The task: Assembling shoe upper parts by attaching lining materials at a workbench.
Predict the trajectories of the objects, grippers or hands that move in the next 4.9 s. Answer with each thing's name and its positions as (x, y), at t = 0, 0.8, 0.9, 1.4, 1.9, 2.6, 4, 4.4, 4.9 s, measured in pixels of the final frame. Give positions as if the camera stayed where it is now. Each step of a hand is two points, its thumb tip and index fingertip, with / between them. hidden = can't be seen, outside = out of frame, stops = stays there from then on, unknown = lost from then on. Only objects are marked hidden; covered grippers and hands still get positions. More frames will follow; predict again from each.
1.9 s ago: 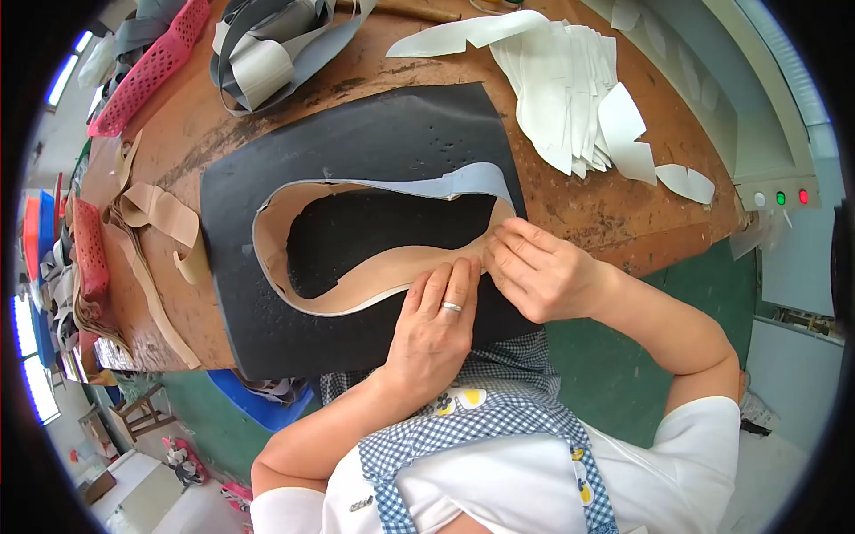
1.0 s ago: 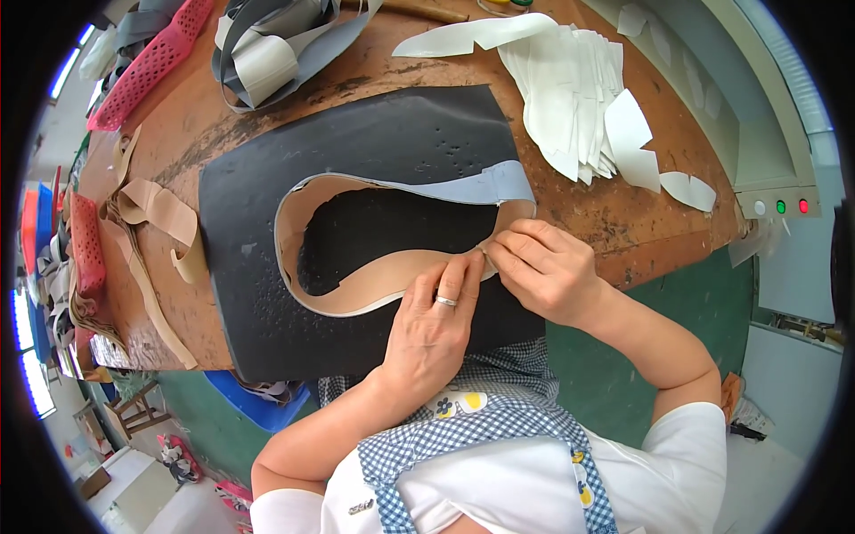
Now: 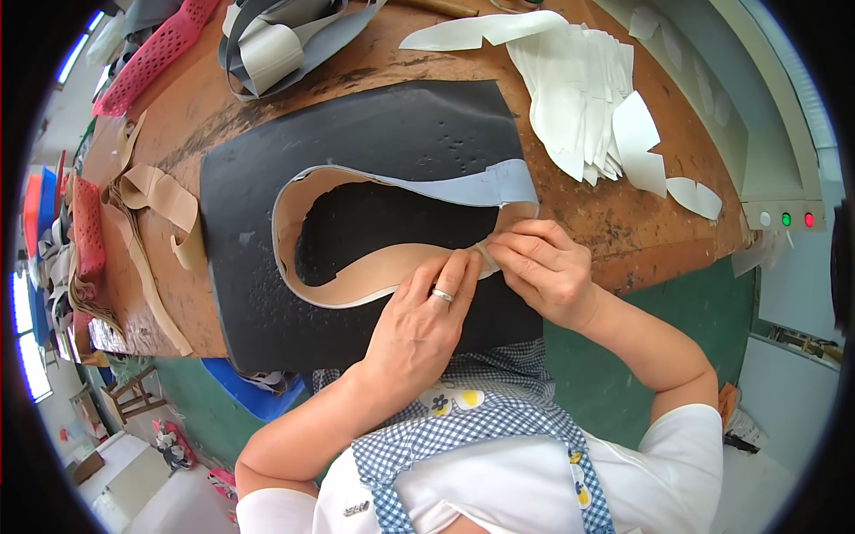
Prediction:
grey shoe upper with tan lining: (395, 264) (399, 260) (398, 259) (397, 199) (322, 198) (339, 218) (329, 262) (312, 281) (330, 216)
left hand: (447, 315)/(470, 256) (431, 320)/(464, 268) (432, 320)/(464, 268) (293, 172)/(256, 127) (242, 191)/(244, 193) (338, 196)/(334, 187) (338, 231)/(340, 212) (313, 228)/(316, 202) (253, 277)/(257, 278)
right hand: (510, 265)/(498, 245) (523, 290)/(507, 263) (534, 286)/(519, 262) (397, 149)/(398, 112) (381, 148)/(396, 143) (374, 203)/(377, 192) (355, 232)/(372, 223) (349, 220)/(366, 215) (273, 359)/(229, 330)

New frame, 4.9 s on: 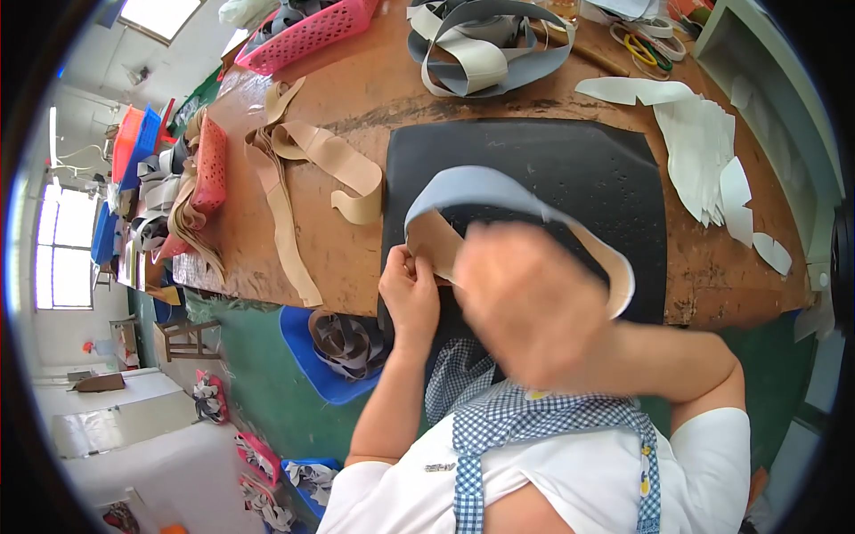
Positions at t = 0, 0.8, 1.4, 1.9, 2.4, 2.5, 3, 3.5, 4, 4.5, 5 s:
grey shoe upper with tan lining: (508, 214) (432, 243) hidden hidden hidden hidden hidden hidden hidden hidden hidden
grey shoe upper with white backing: hidden hidden hidden (467, 55) (512, 55) (501, 100) (442, 174) (427, 150) stops
white notched reinforcement piece: (772, 251) (772, 251) (772, 251) (772, 251) (772, 251) (772, 251) (772, 251) (772, 251) (795, 212) (804, 189) (808, 199)
left hand: (422, 249)/(424, 252) (335, 239)/(324, 231) (261, 332)/(245, 332) (432, 51)/(400, 37) (459, 10)/outside (431, 18)/outside (343, 88)/(355, 68) (311, 102)/(310, 84) (571, 259)/(587, 256) (571, 288)/(590, 284) (584, 285)/(602, 282)
right hand: (485, 304)/(474, 263) (489, 440)/(443, 411) outside (645, 400)/(615, 371) (542, 127)/(533, 36) (524, 165)/(509, 99) (527, 232)/(525, 221) (521, 173)/(530, 142) (794, 224)/(795, 221) (780, 160)/(786, 153) (732, 106)/(730, 99)

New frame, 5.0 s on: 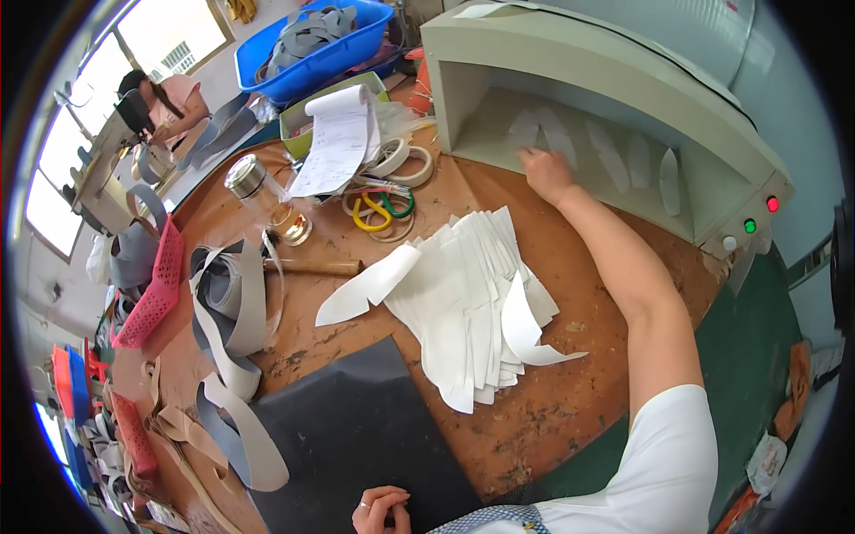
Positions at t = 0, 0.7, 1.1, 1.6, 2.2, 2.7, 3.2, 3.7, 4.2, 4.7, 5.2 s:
grey shoe upper with white backing: (243, 434) (243, 434) (243, 434) (258, 455) (258, 460) (251, 462) (249, 466) (252, 469) (279, 468) (329, 457) (319, 478)
white notched reinforcement piece: (522, 133) hidden outside outside (261, 532) (272, 512) (273, 514) (277, 519) (286, 531) (309, 523) outside
left hand: (395, 500)/(405, 497) (382, 533)/outside (295, 498)/(243, 468) (292, 487)/(303, 474) (289, 488)/(308, 476) (296, 508)/(300, 492) (295, 511)/(296, 489) (304, 520)/(297, 494) (290, 517)/(281, 508) (309, 496)/(309, 494) outside
right hand: (528, 162)/(522, 157) outside/(324, 533) (345, 532)/(336, 512) (310, 504)/(302, 484) (311, 492)/(310, 482) (284, 491)/(279, 471) (288, 493)/(286, 475) (286, 471)/(291, 441) (304, 501)/(251, 476) outside/(333, 504) (329, 472)/(332, 486)

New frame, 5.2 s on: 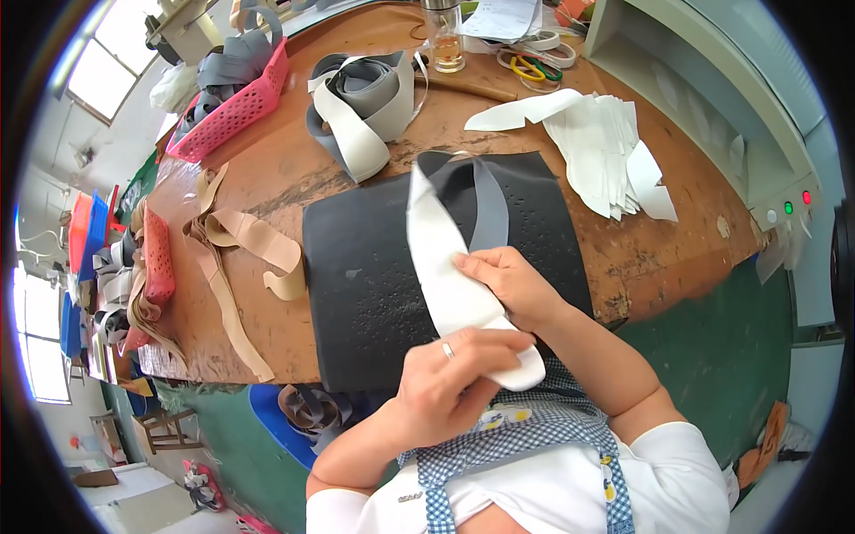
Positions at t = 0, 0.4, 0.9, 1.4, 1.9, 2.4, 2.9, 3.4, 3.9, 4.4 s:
grey shoe upper with white backing: (461, 247) (460, 225) (465, 222) (476, 238) (444, 241) (410, 213) (411, 206) (418, 225) (418, 250) (417, 263)
white notched reinforcement piece: (478, 320) (443, 272) (452, 276) (474, 293) (438, 271) (432, 243) (418, 232) (418, 261) (421, 282) (422, 294)
left hand: (492, 372)/(507, 366) (468, 269)/(447, 229) (475, 278)/(456, 237) (495, 305)/(454, 239) (447, 267)/(450, 258) (418, 240)/(443, 235) (444, 274)/(432, 251) (413, 278)/(419, 270) (379, 260)/(398, 256) (360, 247)/(379, 241)
right hand: (460, 254)/(447, 279) (470, 320)/(460, 295) (473, 314)/(461, 311) (491, 335)/(474, 309) (475, 318)/(481, 315) (443, 232)/(477, 261) (451, 211)/(451, 252) (443, 268)/(449, 287) (448, 279)/(477, 298) (441, 294)/(464, 307)

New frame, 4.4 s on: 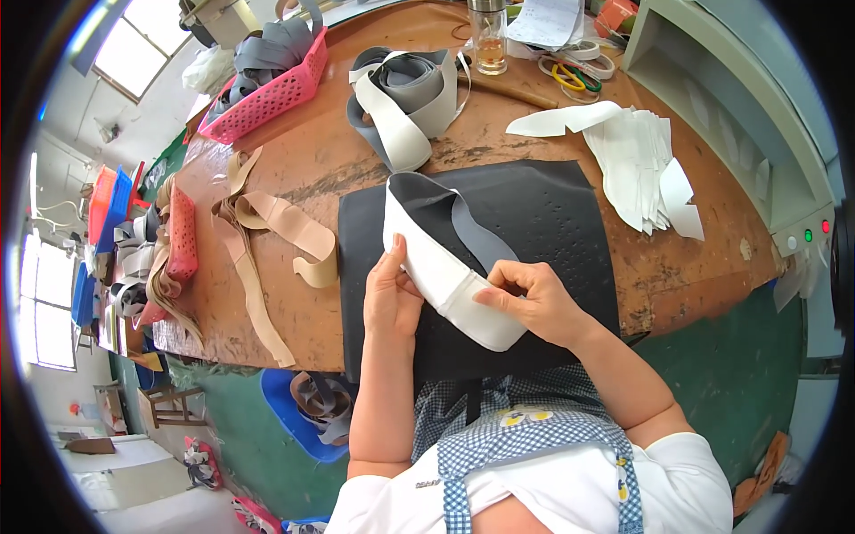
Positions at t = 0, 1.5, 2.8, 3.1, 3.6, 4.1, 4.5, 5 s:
grey shoe upper with white backing: (452, 260) (483, 319) (470, 226) stops
white notched reinforcement piece: (454, 291) (418, 316) hidden hidden hidden hidden hidden hidden
tan lining strip: (297, 227) (297, 227) (370, 263) (410, 292) (409, 331) (419, 385) (373, 306) (487, 390)
left hand: (393, 240)/(412, 236) (424, 321)/(449, 299) (388, 331)/(381, 309) (426, 418)/(416, 400) (390, 413)/(390, 407) (374, 408)/(342, 336) (350, 331)/(350, 321) (452, 437)/(451, 420)
right hand: (476, 292)/(496, 307) (611, 294)/(562, 299) (468, 368)/(429, 373) (450, 293)/(410, 309) (436, 326)/(424, 341) (402, 393)/(409, 375) (399, 347)/(394, 358) (526, 412)/(528, 423)

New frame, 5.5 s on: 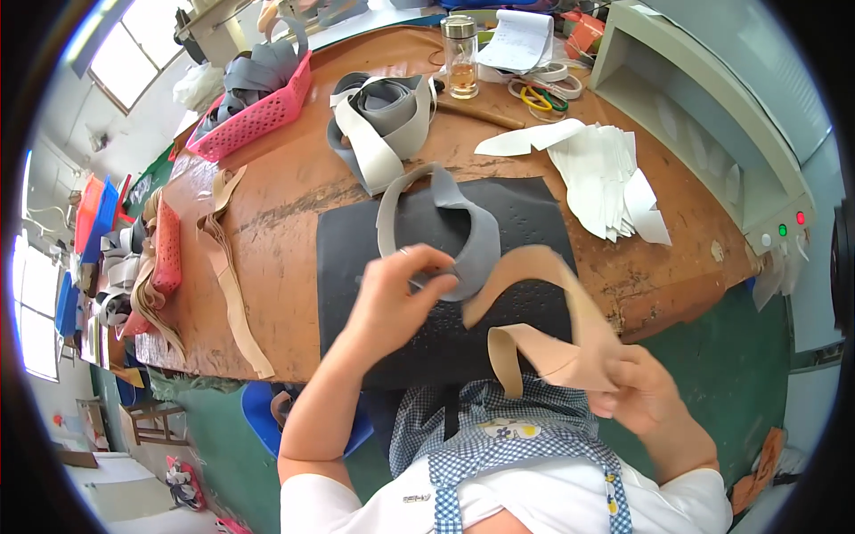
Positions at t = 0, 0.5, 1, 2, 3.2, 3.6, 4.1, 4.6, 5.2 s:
grey shoe upper with white backing: (441, 234) (416, 270) (415, 296) (415, 293) (419, 284) (421, 288) (412, 303) (417, 309) (416, 315)
tan lining strip: (574, 350) (412, 248) (397, 284) (395, 281) (416, 280) (419, 282) (417, 291) (360, 323) (360, 325)
left hand: (447, 283)/(445, 269) (410, 311)/(413, 284) (413, 325)/(399, 288) (414, 321)/(412, 298) (428, 337)/(423, 325) (424, 340)/(420, 331) (411, 349)/(405, 341) (413, 353)/(410, 346) (413, 359)/(409, 353)
right hand: (618, 365)/(596, 377) (439, 257)/(421, 248) (459, 306)/(445, 297) unknown

